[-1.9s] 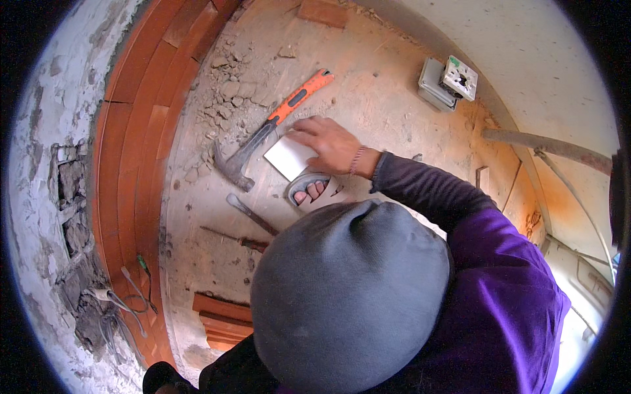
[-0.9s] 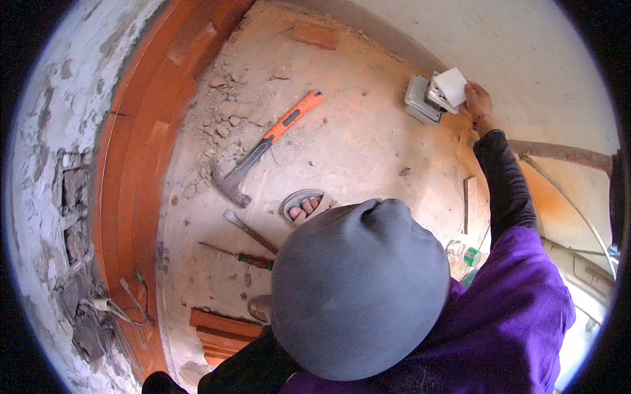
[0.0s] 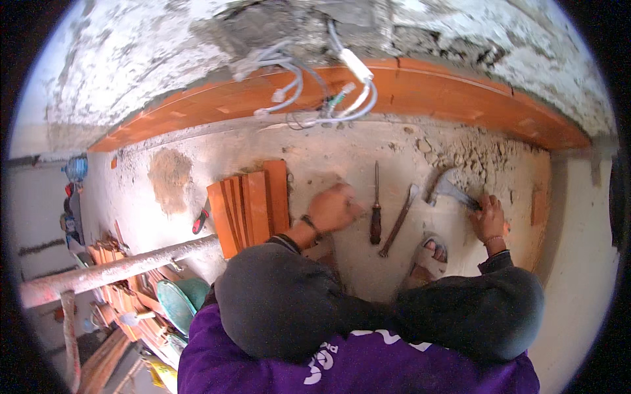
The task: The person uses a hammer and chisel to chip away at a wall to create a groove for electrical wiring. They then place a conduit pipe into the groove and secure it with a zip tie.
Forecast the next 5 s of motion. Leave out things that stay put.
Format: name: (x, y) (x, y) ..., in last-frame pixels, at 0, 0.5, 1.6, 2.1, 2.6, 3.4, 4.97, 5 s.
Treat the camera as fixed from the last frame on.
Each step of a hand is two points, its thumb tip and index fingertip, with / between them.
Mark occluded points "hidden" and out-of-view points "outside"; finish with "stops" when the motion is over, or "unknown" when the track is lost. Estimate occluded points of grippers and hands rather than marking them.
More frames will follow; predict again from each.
claw hammer with orange handle: (470, 202) (468, 214) (459, 209) (466, 214) hidden (450, 71) hidden hidden
steel chisel: (399, 221) (399, 221) (390, 214) (397, 184) (316, 27) (290, 5) stops
left hand: (359, 204)/(349, 194) (382, 223)/(374, 206) (391, 232)/(392, 214) (399, 211)/(404, 200) (320, 9)/(344, 20) outside outside (279, 0)/outside
right hand: (475, 214)/(481, 199) (469, 227)/(477, 223) (486, 268)/(498, 264) (469, 241)/(477, 235) (590, 179)/(576, 155) (432, 101)/(443, 121) (590, 92)/(587, 113) (591, 87)/(588, 110)

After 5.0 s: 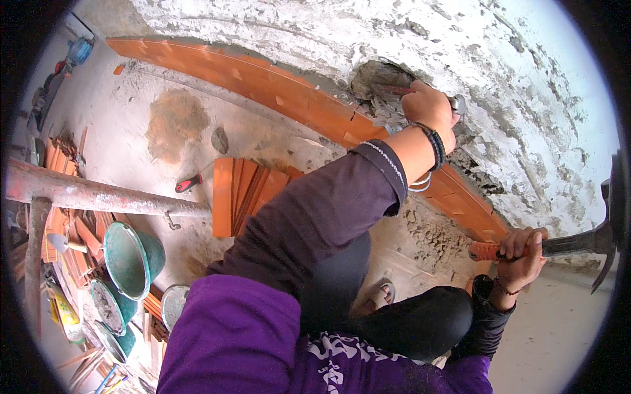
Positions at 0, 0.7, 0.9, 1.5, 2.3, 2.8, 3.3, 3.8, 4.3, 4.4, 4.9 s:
claw hammer with orange handle: (554, 246) (553, 269) (483, 183) (537, 227) (536, 259) (428, 269) (417, 272) (419, 273) (480, 260) (481, 247) (531, 243)
steel chisel: (422, 96) (412, 93) (408, 91) (389, 89) (524, 224) (416, 264) (404, 267) (406, 268) (447, 245) (450, 236) (449, 143)
left hand: (421, 87)/(437, 90) (411, 85)/(428, 90) (411, 83)/(426, 86) (396, 85)/(413, 89) (427, 133)/(422, 129) (349, 113)/(354, 98) (359, 135)/(363, 115) (369, 165)/(376, 151) (432, 246)/(425, 245) (453, 229)/(449, 240) (436, 122)/(458, 130)
right hand: (539, 233)/(532, 242) (537, 260)/(516, 247) (466, 211)/(467, 229) (506, 217)/(497, 225) (497, 263)/(511, 264) (411, 288)/(418, 286) (397, 290)/(404, 287) (398, 290)/(406, 287) (442, 281)/(457, 277) (448, 267)/(464, 265) (532, 258)/(513, 248)

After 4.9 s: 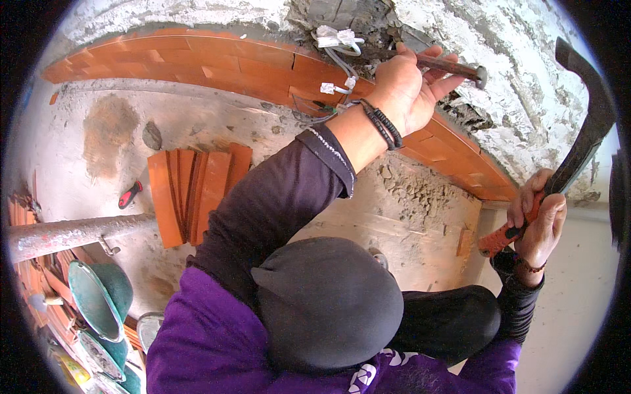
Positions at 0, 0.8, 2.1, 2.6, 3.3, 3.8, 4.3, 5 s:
claw hammer with orange handle: (562, 177) (551, 191) (523, 160) (554, 201) (401, 225) (368, 186) (367, 188) (393, 232)
steel chisel: (429, 62) (433, 54) (434, 57) (444, 150) (363, 204) (363, 204) (363, 204) (330, 212)
left hand: (403, 46)/(434, 51) (409, 40)/(438, 45) (408, 37)/(431, 46) (451, 147)/(447, 157) (344, 157)/(335, 119) (338, 116)/(336, 82) (331, 120)/(334, 73) (319, 220)/(310, 210)
right hand: (564, 195)/(533, 187) (540, 199)/(520, 201) (516, 171)/(505, 196) (553, 198)/(533, 207) (395, 237)/(397, 226) (365, 210)/(369, 200) (361, 206)/(365, 199) (387, 242)/(383, 235)

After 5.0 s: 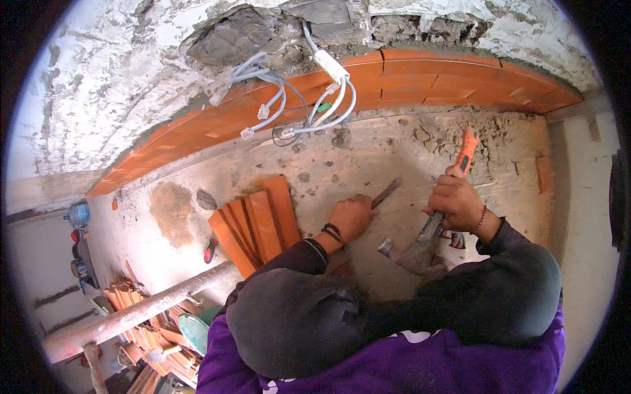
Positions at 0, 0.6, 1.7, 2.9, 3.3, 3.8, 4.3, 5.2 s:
claw hammer with orange handle: (444, 202) (494, 180) (479, 165) (483, 164) (484, 169) (460, 178) (436, 161) (449, 171)
steel chisel: (373, 205) (433, 134) (447, 68) (388, 75) (381, 85) (387, 84) (394, 80) (412, 77)
left hand: (374, 212)/(363, 204) (397, 138)/(391, 137) (369, 78)/(369, 79) (352, 57)/(357, 66) (340, 61)/(351, 67) (338, 61)/(347, 64) stops
right hand: (442, 215)/(433, 210) (476, 179)/(476, 193) (463, 168)/(464, 173) (480, 155)/(469, 164) (480, 162)/(470, 169) (432, 174)/(431, 181) (419, 171)/(421, 176) (422, 167)/(423, 175)

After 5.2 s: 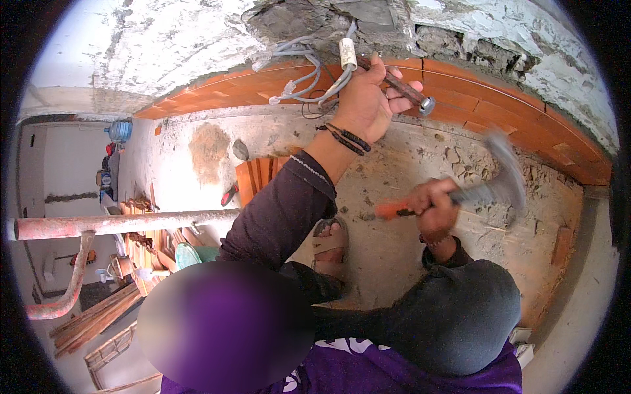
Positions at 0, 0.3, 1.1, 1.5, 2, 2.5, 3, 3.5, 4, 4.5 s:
claw hammer with orange handle: (458, 197) (456, 193) (452, 186) (471, 195) (471, 193) (453, 176) (482, 192) (481, 202) (475, 198) (431, 225)
steel chisel: (391, 80) (398, 76) (387, 93) (440, 89) (451, 81) (419, 70) (389, 81) (384, 83) (377, 123) (371, 203)
left hand: (375, 58)/(385, 66) (375, 54)/(387, 60) (370, 76)/(383, 86) (400, 64)/(409, 73) (396, 59)/(408, 67) (392, 54)/(399, 63) (383, 60)/(399, 70) (373, 59)/(394, 69) (388, 115)/(400, 134) (358, 206)/(357, 195)
right hand: (433, 182)/(432, 191) (434, 181)/(433, 188) (433, 181)/(432, 191) (451, 187)/(449, 198) (444, 183)/(443, 188) (437, 179)/(439, 186) (472, 183)/(470, 192) (466, 190)/(463, 198) (453, 193)/(454, 200) (419, 228)/(428, 224)

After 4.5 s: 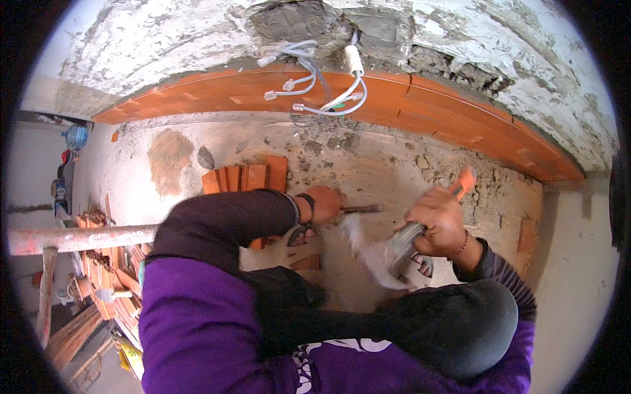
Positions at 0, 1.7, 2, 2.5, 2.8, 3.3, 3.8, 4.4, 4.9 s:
claw hammer with orange handle: (419, 225) (358, 172) (362, 177) (385, 191) (386, 191) (356, 176) (359, 169) (423, 216) (430, 221)
left hand: (334, 213)/(332, 203) (286, 105)/(292, 77) (296, 102)/(304, 70) (329, 105)/(333, 76) (328, 106)/(336, 78) (305, 100)/(314, 73) (297, 99)/(299, 76) (385, 119)/(365, 71) (421, 161)/(440, 115)
right hand: (407, 228)/(416, 224) (359, 200)/(359, 194) (362, 208)/(363, 201) (380, 223)/(383, 217) (379, 223)/(384, 216) (355, 206)/(358, 199) (357, 202)/(361, 194) (409, 241)/(416, 237) (418, 245)/(423, 240)

